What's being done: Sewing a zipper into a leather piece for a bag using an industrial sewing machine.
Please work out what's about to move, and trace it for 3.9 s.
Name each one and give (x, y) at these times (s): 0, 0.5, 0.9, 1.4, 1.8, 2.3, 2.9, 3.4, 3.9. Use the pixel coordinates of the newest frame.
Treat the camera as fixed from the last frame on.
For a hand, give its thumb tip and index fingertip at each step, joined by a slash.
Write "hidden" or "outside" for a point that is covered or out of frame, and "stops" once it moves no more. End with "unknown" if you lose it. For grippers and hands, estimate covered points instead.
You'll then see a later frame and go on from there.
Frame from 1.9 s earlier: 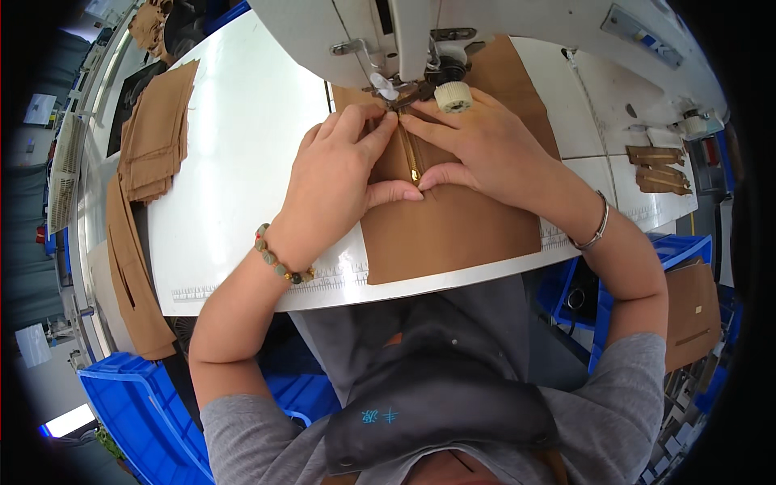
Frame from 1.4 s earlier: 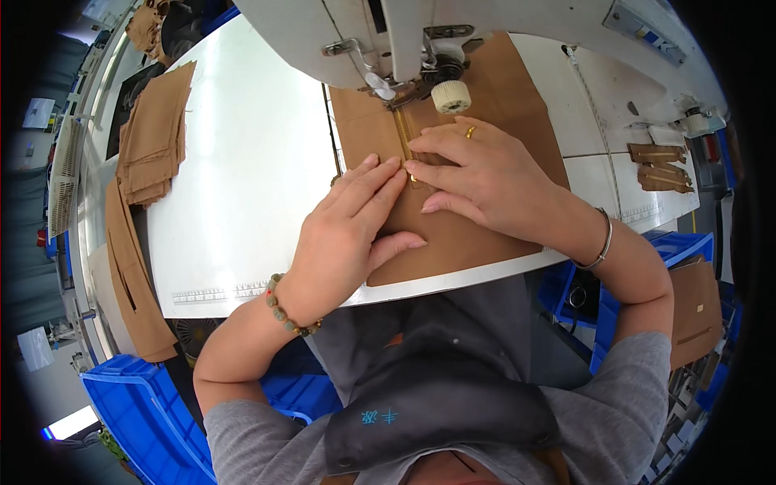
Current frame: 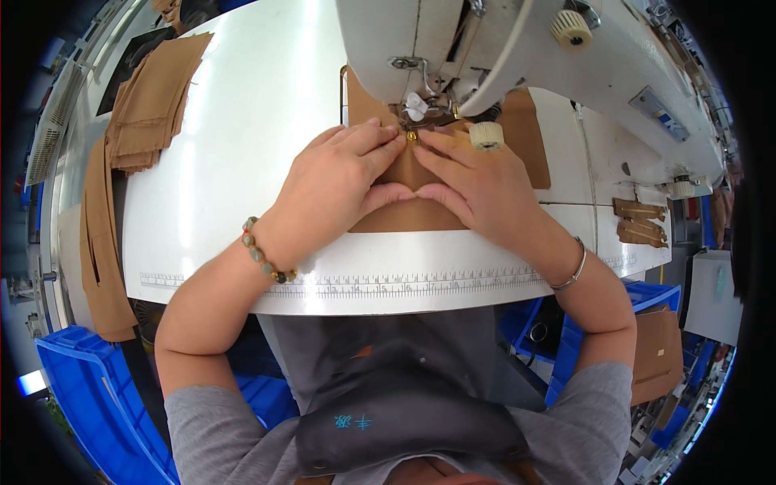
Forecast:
left hand: (402, 188)/(398, 138) (330, 124)/(348, 113) (392, 166)/(392, 158) (392, 165)/(389, 157) (391, 169)/(386, 167) (391, 172)/(385, 129) (400, 214)/(400, 157) (403, 206)/(399, 152) (401, 191)/(397, 139)
right hand: (419, 197)/(420, 155) (447, 192)/(432, 172) (471, 148)/(478, 147) (473, 148)/(471, 136) (457, 154)/(437, 136) (430, 188)/(411, 157) (452, 135)/(436, 133) (423, 181)/(420, 149) (425, 172)/(418, 136)

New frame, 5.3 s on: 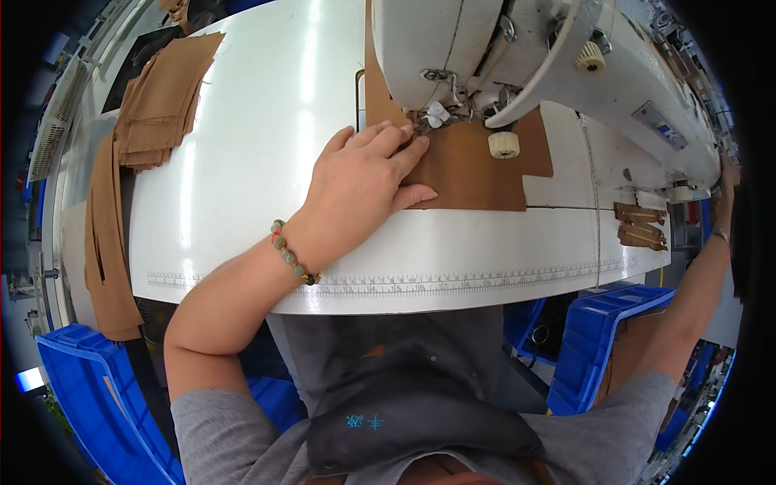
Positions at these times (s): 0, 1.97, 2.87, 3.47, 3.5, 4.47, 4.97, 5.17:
large brown leather panel with zipper pocket: (461, 136) (476, 185) (480, 188) (479, 190) (479, 190) (477, 184) stops
left hand: (425, 191)/(421, 137) (423, 287)/(430, 226) (415, 230)/(408, 154) (414, 232)/(405, 152) (414, 232)/(405, 152) (411, 224)/(404, 144) (410, 217)/(405, 140) (412, 218)/(403, 139)

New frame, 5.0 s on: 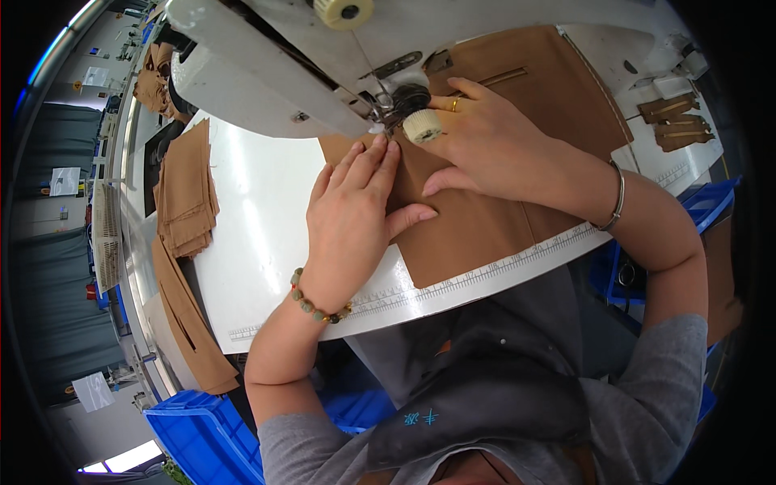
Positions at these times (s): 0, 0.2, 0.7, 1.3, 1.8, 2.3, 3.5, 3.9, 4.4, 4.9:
large brown leather panel with zipper pocket: (479, 152) (477, 149) (475, 143) (476, 144) (476, 126) (475, 115) (507, 205) (512, 202) (516, 202) (520, 208)
red-handled thread snips: hidden hidden hidden hidden hidden hidden hidden hidden (466, 161) (459, 126)
left hand: (427, 213)/(389, 143) (428, 213)/(388, 142) (426, 212)/(389, 142) (426, 211)/(389, 141) (394, 187)/(394, 139) (398, 182)/(394, 130) (446, 323)/(421, 249) (452, 328)/(421, 250) (455, 330)/(424, 253) (452, 333)/(426, 265)
right hand: (430, 190)/(417, 131) (430, 181)/(421, 130) (446, 56)/(438, 48) (439, 126)/(474, 109) (358, 252)/(331, 133) (297, 266)/(296, 210) (602, 227)/(602, 223) (633, 292)/(625, 307) (466, 179)/(437, 166) (453, 145)/(434, 131)

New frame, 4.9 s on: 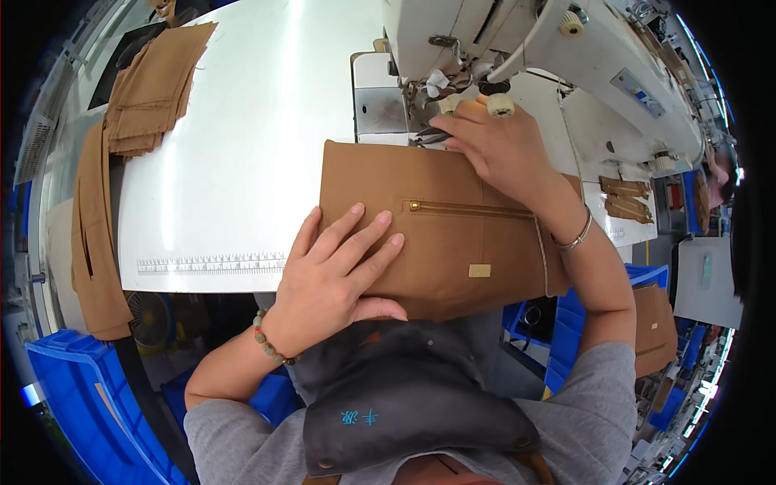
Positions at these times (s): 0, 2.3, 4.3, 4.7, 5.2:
large brown leather panel with zipper pocket: (451, 230) (649, 329) stops
red-handled thread snips: (441, 136) (611, 225) stops
brown zipper with gold teeth: hidden hidden (409, 232) (496, 191) (410, 219)
left hand: (399, 313)/(394, 238) (291, 228)/(293, 188) (385, 180)/(374, 134) (388, 166)/(386, 114) (393, 172)/(388, 118)
right hand: (451, 144)/(442, 125) (639, 266)/(643, 260) (435, 195)/(428, 187) (483, 170)/(499, 109) (439, 212)/(412, 179)

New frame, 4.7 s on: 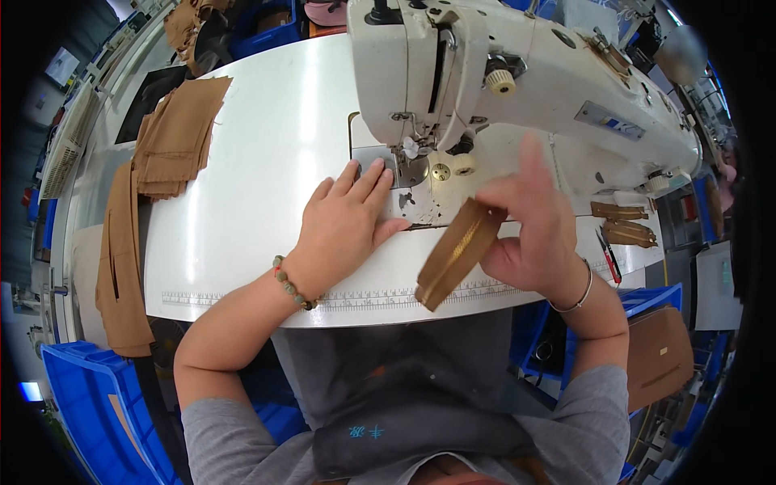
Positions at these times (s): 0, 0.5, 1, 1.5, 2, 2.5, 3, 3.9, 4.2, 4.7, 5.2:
brown zipper with gold teeth: (463, 242) (400, 267) (426, 277) (411, 275) (410, 283) (410, 280) (419, 274) (459, 266) stops
small brown leather piece: (183, 129) (183, 129) (183, 129) (183, 129) (183, 129) (186, 119) (208, 121) (424, 256) stops
left hand: (386, 217)/(382, 169) (391, 222)/(385, 172) (375, 188)/(370, 147) (379, 180)/(382, 155) (266, 142)/(257, 126) (194, 134)/(192, 141) (197, 141)/(213, 130) (372, 223)/(371, 209) (380, 227)/(396, 191) (390, 233)/(403, 192) (393, 227)/(402, 181)
right hand: (459, 221)/(455, 171) (428, 260)/(398, 232) (425, 253)/(413, 244) (426, 255)/(415, 242) (431, 250)/(418, 239) (428, 249)/(417, 240) (423, 244)/(412, 232) (420, 222)/(419, 206) (418, 224)/(417, 204) (437, 214)/(427, 198) (434, 210)/(416, 194)

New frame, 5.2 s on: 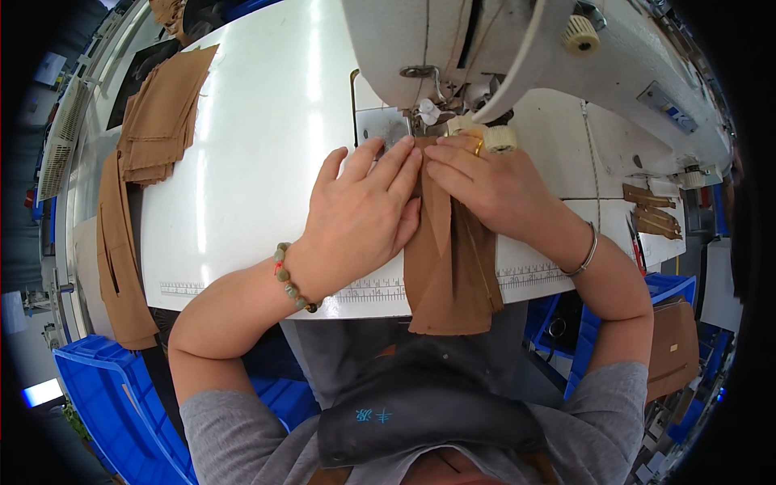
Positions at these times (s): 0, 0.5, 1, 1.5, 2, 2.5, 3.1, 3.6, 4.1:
brown zipper with gold teeth: (477, 242) (476, 229) (468, 228) (459, 227) (449, 226) (439, 225) (436, 231) stops
small brown leather piece: (436, 240) (441, 227) (450, 219) (462, 222) (471, 239) stops
left hand: (406, 201)/(415, 148) (407, 185)/(415, 134) (397, 334)/(417, 307) (412, 226)/(414, 170) (413, 231)/(413, 172) (410, 237)/(413, 162) (404, 234)/(410, 166) (401, 235)/(411, 165) (397, 237)/(413, 167)
right hand: (453, 182)/(432, 164) (450, 167)/(431, 149) (455, 299)/(432, 278) (447, 346)/(438, 313) (451, 195)/(453, 185) (445, 211)/(427, 192) (440, 201)/(433, 186) (440, 198)/(423, 166) (433, 202)/(425, 175)

